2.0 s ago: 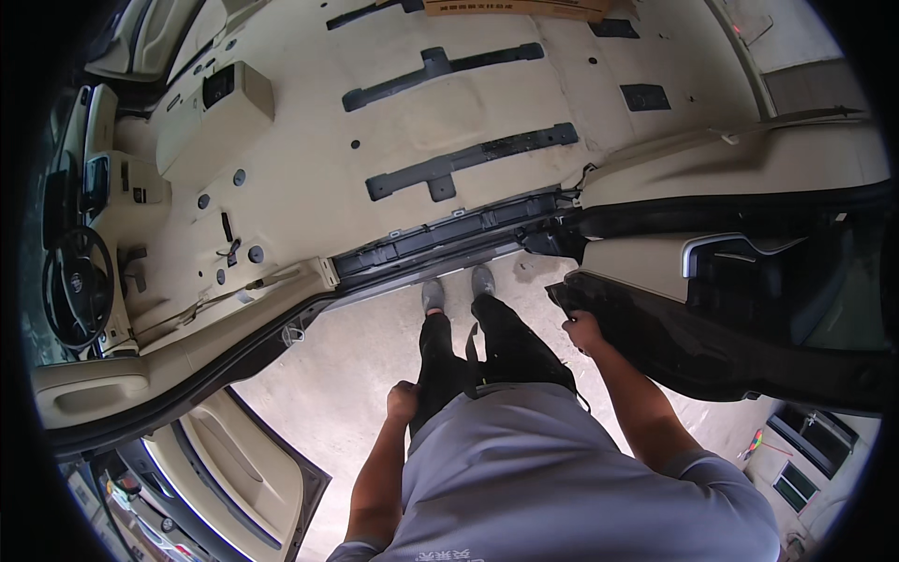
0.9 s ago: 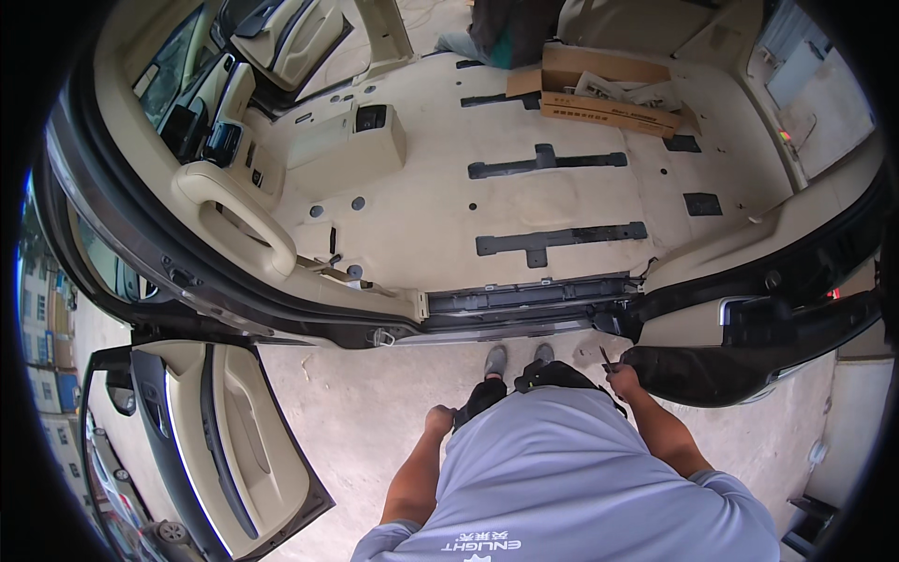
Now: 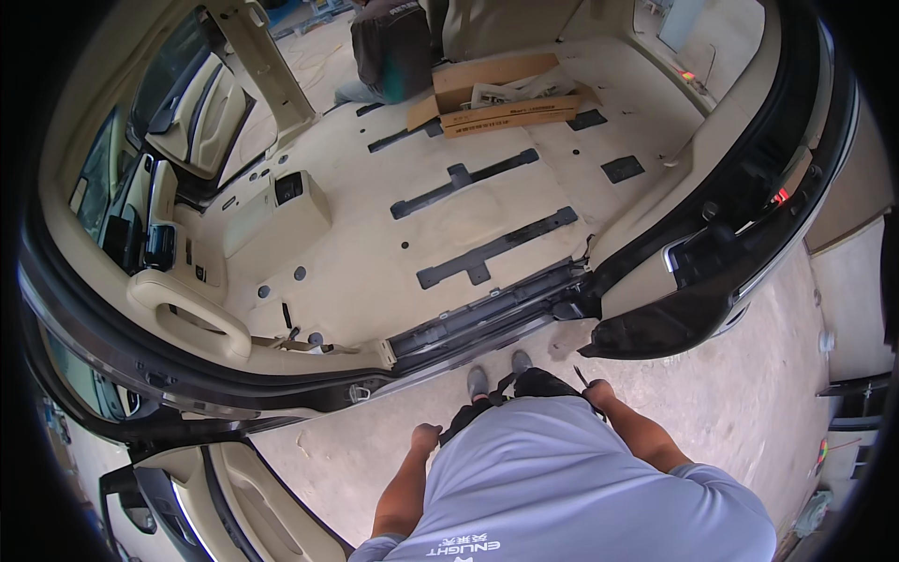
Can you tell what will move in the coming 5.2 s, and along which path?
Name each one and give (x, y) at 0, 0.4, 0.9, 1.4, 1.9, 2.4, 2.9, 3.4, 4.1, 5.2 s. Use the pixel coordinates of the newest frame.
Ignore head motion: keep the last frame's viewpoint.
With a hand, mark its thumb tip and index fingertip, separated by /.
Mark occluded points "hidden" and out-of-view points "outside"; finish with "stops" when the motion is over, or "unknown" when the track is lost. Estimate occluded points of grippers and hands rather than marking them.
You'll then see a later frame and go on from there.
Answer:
flat metal pry tool: (582, 377) (586, 383) (594, 397) (595, 415) (592, 422) (593, 416) (593, 414) (594, 418) (616, 432) (721, 433)
left hand: (443, 432)/(437, 434) (442, 437)/(443, 437) (449, 413)/(457, 406) (484, 412)/(487, 405) (460, 430)/(461, 425) (452, 439)/(452, 435) (448, 438)/(448, 434) (449, 442)/(447, 438) (486, 434)/(485, 437) (647, 381)/(638, 384)
right hand: (584, 393)/(587, 392) (588, 401)/(591, 399) (594, 414)/(598, 413) (593, 433)/(599, 430) (587, 438)/(594, 436) (590, 434)/(596, 431) (591, 433)/(596, 431) (591, 435)/(595, 437) (615, 449)/(614, 449) (718, 445)/(718, 444)

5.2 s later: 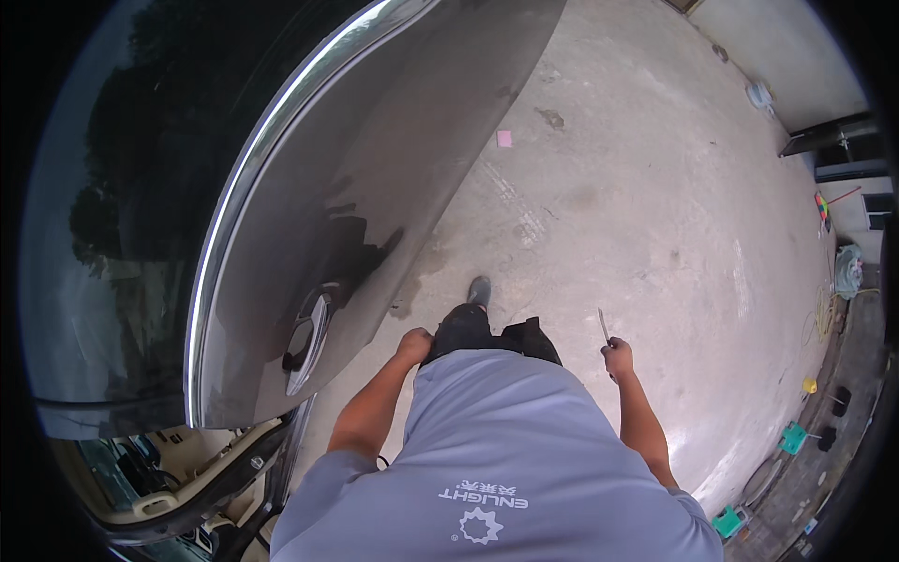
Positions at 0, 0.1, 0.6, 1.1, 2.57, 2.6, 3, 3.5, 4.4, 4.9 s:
flat metal pry tool: (604, 327) (625, 323) (676, 240) (707, 175) outside outside outside outside outside outside
left hand: (433, 338)/(430, 341) (438, 318)/(432, 319) (526, 237)/(513, 237) (586, 122)/(575, 122) outside outside outside outside outside outside
right hand: (604, 348)/(607, 342) (619, 341)/(618, 340) (605, 342)/(601, 345) (704, 182)/(701, 184) outside outside outside outside outside outside

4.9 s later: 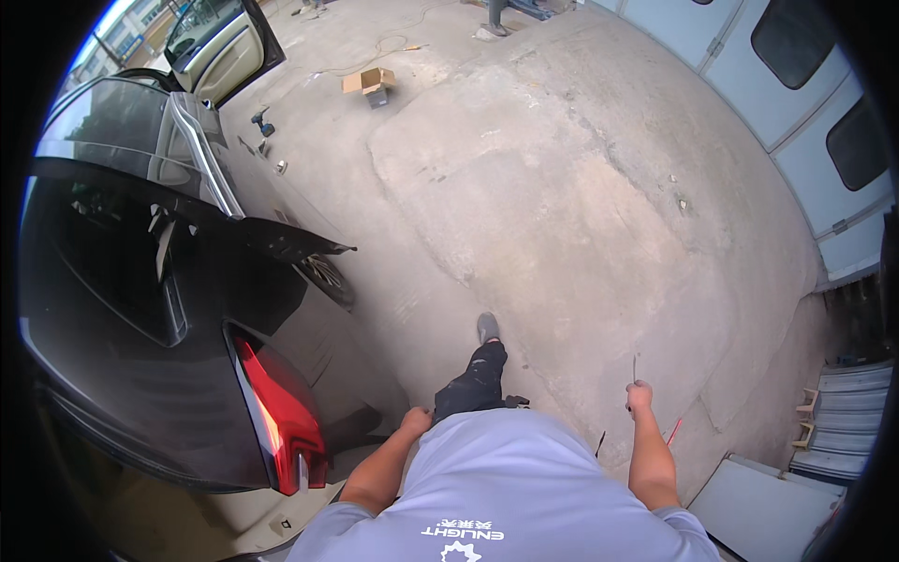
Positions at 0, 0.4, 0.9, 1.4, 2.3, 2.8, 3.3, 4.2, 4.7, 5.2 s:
flat metal pry tool: (635, 371) (554, 234) (443, 97) (352, 51) (269, 63) (222, 106) (191, 124) (191, 124) hidden hidden
left hand: (433, 411)/(428, 412) (453, 281)/(449, 282) (424, 171)/(422, 177) (351, 91)/(357, 93) (281, 95)/(285, 94) (234, 127)/(236, 126) (240, 116)/(243, 119) (291, 58)/(289, 63) (310, 35)/(308, 39) (346, 10)/(345, 12)
right hand: (628, 387)/(627, 387) (568, 298)/(571, 299) (465, 146)/(467, 146) (387, 85)/(381, 86) (314, 54)/(313, 55) (326, 55)/(331, 55) (319, 42)/(320, 41) (372, 23)/(372, 22) (387, 12)/(388, 11) (402, 12)/(403, 13)

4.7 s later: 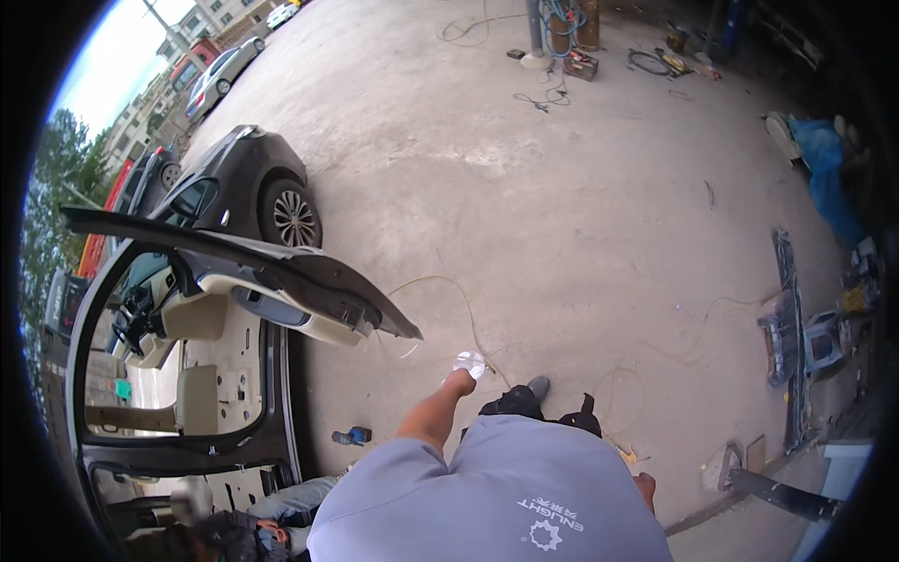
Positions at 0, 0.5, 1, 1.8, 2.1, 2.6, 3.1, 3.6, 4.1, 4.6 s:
left hand: (472, 382)/(466, 385) (592, 323)/(586, 328) (642, 283)/(631, 287) (696, 172)/(692, 174) (706, 140)/(705, 143) (707, 120)/(706, 121) (713, 86)/(712, 87) (734, 84)/(733, 85) (741, 73)/(739, 74) (757, 69)/(754, 69)
right hand: (633, 478)/(634, 482) (663, 446)/(663, 444) (729, 381)/(733, 377) (753, 292)/(753, 289) (780, 238)/(781, 238) (778, 194)/(776, 191) (772, 156)/(772, 162) (792, 129)/(793, 133) (794, 131)/(794, 133) (805, 133)/(806, 139)

